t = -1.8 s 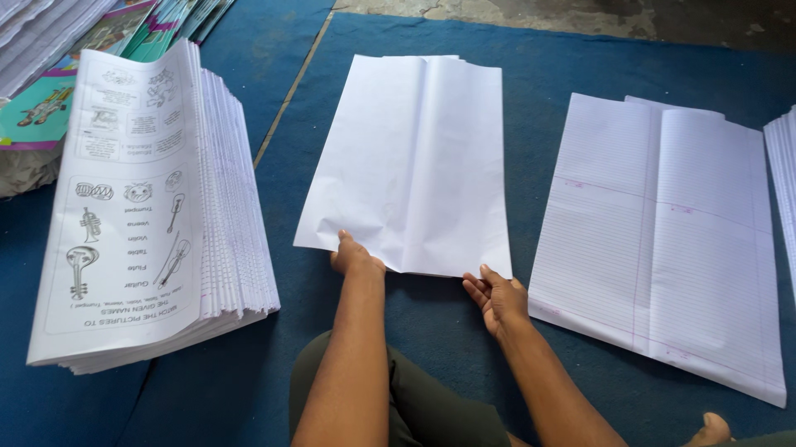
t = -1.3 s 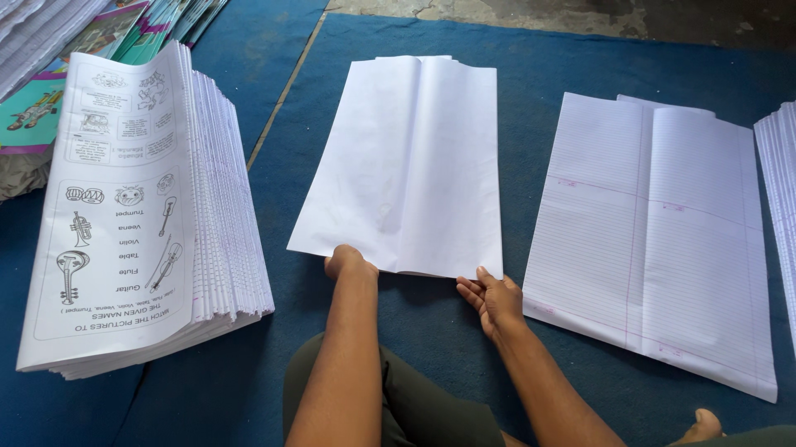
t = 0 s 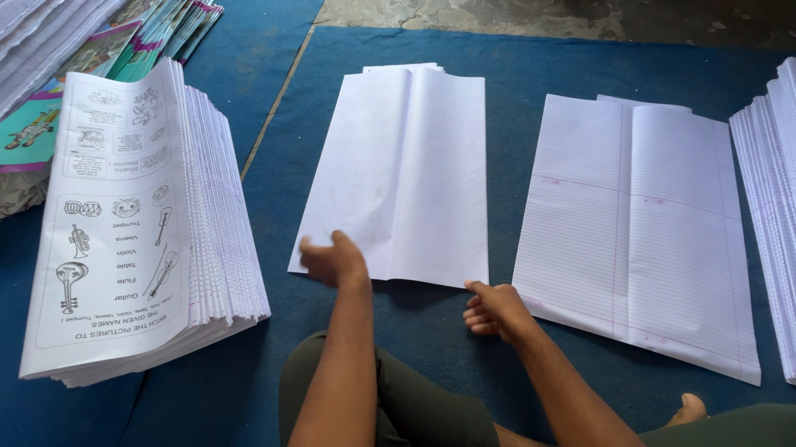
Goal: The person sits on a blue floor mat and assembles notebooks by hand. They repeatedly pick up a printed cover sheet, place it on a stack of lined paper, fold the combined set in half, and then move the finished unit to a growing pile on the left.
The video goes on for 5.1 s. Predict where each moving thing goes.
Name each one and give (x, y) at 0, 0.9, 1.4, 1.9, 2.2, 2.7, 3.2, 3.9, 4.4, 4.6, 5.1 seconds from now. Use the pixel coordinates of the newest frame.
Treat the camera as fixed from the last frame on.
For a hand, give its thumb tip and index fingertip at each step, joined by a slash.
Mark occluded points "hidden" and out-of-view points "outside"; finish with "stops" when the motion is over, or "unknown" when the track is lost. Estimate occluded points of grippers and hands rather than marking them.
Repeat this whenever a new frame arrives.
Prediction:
single lined paper sheet: (629, 221) (629, 221) (629, 221) (628, 218) (632, 220) (626, 219) (628, 213) (627, 197) stops
left hand: (338, 240)/(306, 245) (412, 261)/(396, 243) (457, 251)/(451, 241) (501, 287)/(492, 286) (507, 283)/(497, 288) (499, 277)/(490, 281) (505, 277)/(497, 281) (500, 270)/(504, 270) (497, 253)/(525, 264) (500, 249)/(522, 263) (498, 257)/(501, 257)
right hand: (471, 283)/(470, 304) (466, 282)/(474, 275) (538, 273)/(544, 273) (536, 308)/(543, 298) (577, 321)/(608, 293) (621, 307)/(678, 350) (645, 314)/(657, 336) (618, 299)/(681, 302) (524, 277)/(531, 267) (528, 272)/(532, 274) (535, 266)/(541, 270)

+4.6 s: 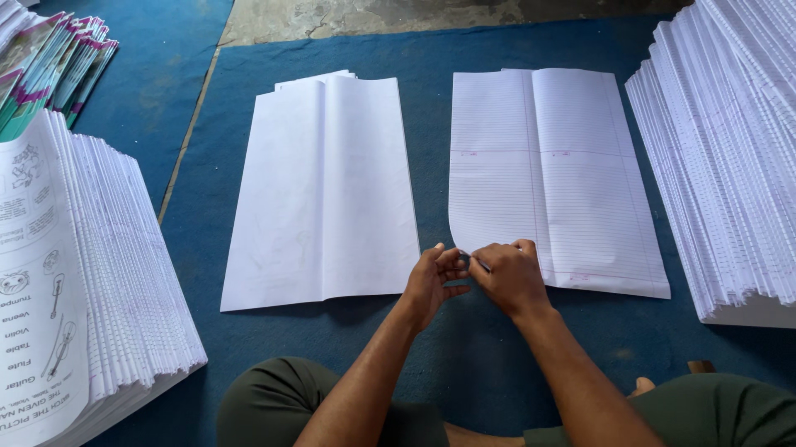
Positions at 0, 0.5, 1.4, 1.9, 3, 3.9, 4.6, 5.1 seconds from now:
single lined paper sheet: (542, 176) (543, 177) (535, 177) (530, 178) (529, 180) (537, 182) (496, 198) (510, 190)
folded bundle of lined paper: hidden hidden outside outside outside outside (586, 159) (602, 169)
left hand: (440, 243)/(467, 252) (441, 251)/(447, 250) (439, 258)/(444, 263) (435, 259)/(436, 267) (437, 260)/(437, 268) (441, 261)/(442, 270) (444, 264)/(446, 274) (437, 270)/(439, 279)
right hand: (472, 260)/(477, 261) (477, 253)/(484, 256) (566, 183)/(575, 191) (735, 107)/(773, 78) outside (709, 122)/(732, 121) (600, 155)/(610, 138) (617, 176)/(620, 170)

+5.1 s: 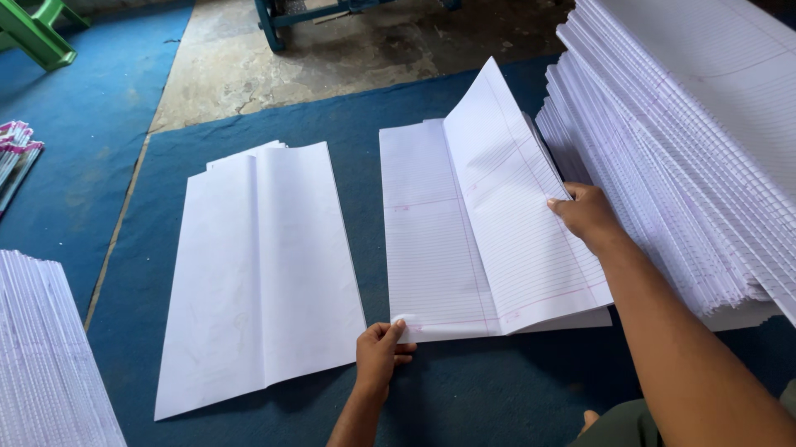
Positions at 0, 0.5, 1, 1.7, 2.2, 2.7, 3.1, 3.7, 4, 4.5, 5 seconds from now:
single lined paper sheet: (454, 230) (459, 227) (459, 226) (461, 226) (460, 224) (478, 213) (498, 212) (520, 220) (518, 219) (510, 215) (509, 214)
folded bundle of lined paper: (522, 205) (525, 207) (527, 212) (529, 213) (526, 215) (535, 214) (536, 217) (527, 224) (526, 223) (518, 219) (517, 219)
left hand: (398, 321)/(403, 330) (400, 321)/(405, 331) (401, 321)/(406, 331) (400, 321)/(405, 331) (411, 306)/(413, 319) (514, 278)/(511, 293) (550, 285)/(545, 299) (520, 290)/(512, 289) (467, 292)/(458, 289) (480, 296)/(481, 302) (479, 296)/(478, 300)
right hand: (549, 202)/(552, 195) (564, 210)/(566, 209) (568, 216)/(576, 212) (569, 218)/(578, 216) (569, 220)/(576, 220) (558, 222)/(565, 231) (554, 228)/(571, 224) (548, 244)/(561, 232) (549, 243)/(569, 231) (542, 238)/(549, 235) (539, 238)/(560, 237)

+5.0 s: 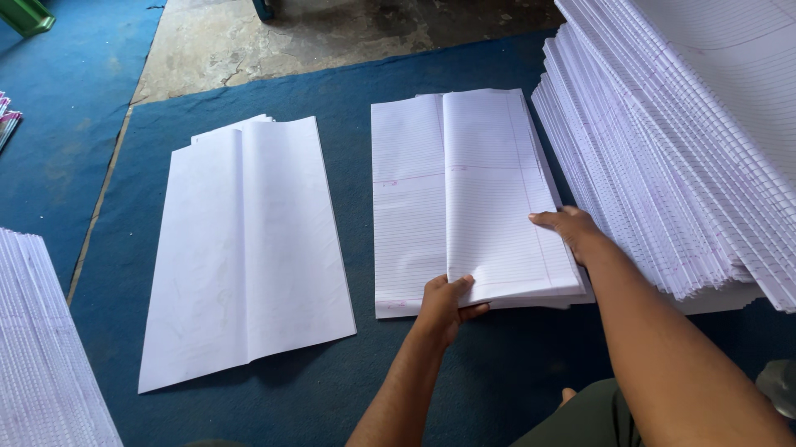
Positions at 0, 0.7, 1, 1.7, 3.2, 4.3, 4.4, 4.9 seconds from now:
white cover sheet with printed pictures: (244, 243) (244, 243) (244, 243) (258, 235) (257, 237) (256, 237) (254, 237) (248, 240)
single lined paper sheet: (501, 195) (497, 188) (465, 168) (350, 193) (338, 214) stops
folded bundle of lined paper: (506, 199) (500, 191) (468, 172) (354, 195) (340, 216) stops
left hand: (468, 277)/(467, 280) (463, 269)/(460, 274) (403, 263)/(400, 274) (212, 334)/(201, 339) (193, 356)/(186, 350) (204, 344)/(196, 348) (203, 345)/(197, 348) (193, 325)/(190, 328)
right hand: (530, 219)/(551, 219) (527, 219)/(532, 211) (500, 205)/(498, 197) (388, 232)/(387, 226) (373, 257)/(374, 248) stops

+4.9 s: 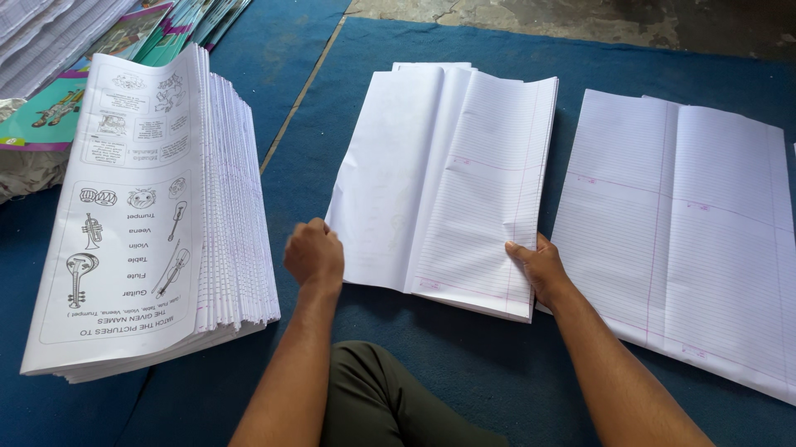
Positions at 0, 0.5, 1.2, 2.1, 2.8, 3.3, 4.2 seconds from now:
white cover sheet with printed pictures: (424, 179) (424, 178) (415, 175) (480, 180) (485, 179) (476, 180) (482, 177)
left hand: (331, 233)/(327, 235) (333, 236)/(326, 240) (385, 215)/(382, 218) (419, 236)/(424, 245) (427, 240)/(429, 247) (440, 252)/(434, 250) (445, 245)/(439, 248)
right hand: (508, 244)/(509, 235) (507, 243)/(508, 235) (509, 241)/(509, 232) (517, 237)/(512, 222) (520, 228)/(513, 215) (513, 220)/(504, 215) (540, 199)/(524, 221)

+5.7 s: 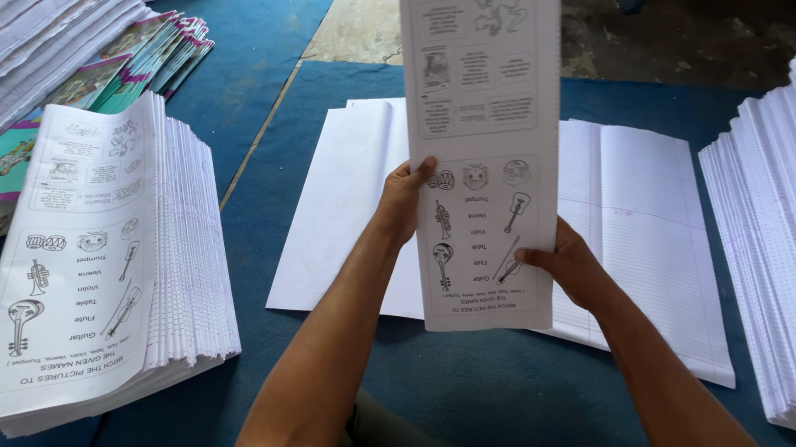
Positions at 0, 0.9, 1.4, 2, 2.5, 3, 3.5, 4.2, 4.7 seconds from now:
white cover sheet with printed pictures: (484, 143) (533, 158) (553, 145) (552, 146) (546, 152) (552, 151) (541, 157) (546, 156) (542, 167)
folded bundle of lined paper: (486, 145) (536, 159) (556, 145) (555, 146) (549, 152) (555, 151) (544, 157) (549, 156) (545, 168)
left hand: (434, 159)/(444, 164) (469, 173)/(474, 161) (498, 144)/(507, 125) (486, 210)/(488, 202) (461, 188)/(459, 164) (476, 200)/(478, 198) (461, 195)/(461, 189) (460, 220)/(467, 223) (462, 242)/(467, 239)
right hand: (514, 253)/(518, 221) (569, 202)/(577, 172) (575, 198)/(583, 174) (571, 197)/(587, 175) (567, 197)/(581, 177) (563, 201)/(576, 188) (562, 204)/(579, 180) (559, 213)/(571, 192) (536, 261)/(535, 246)

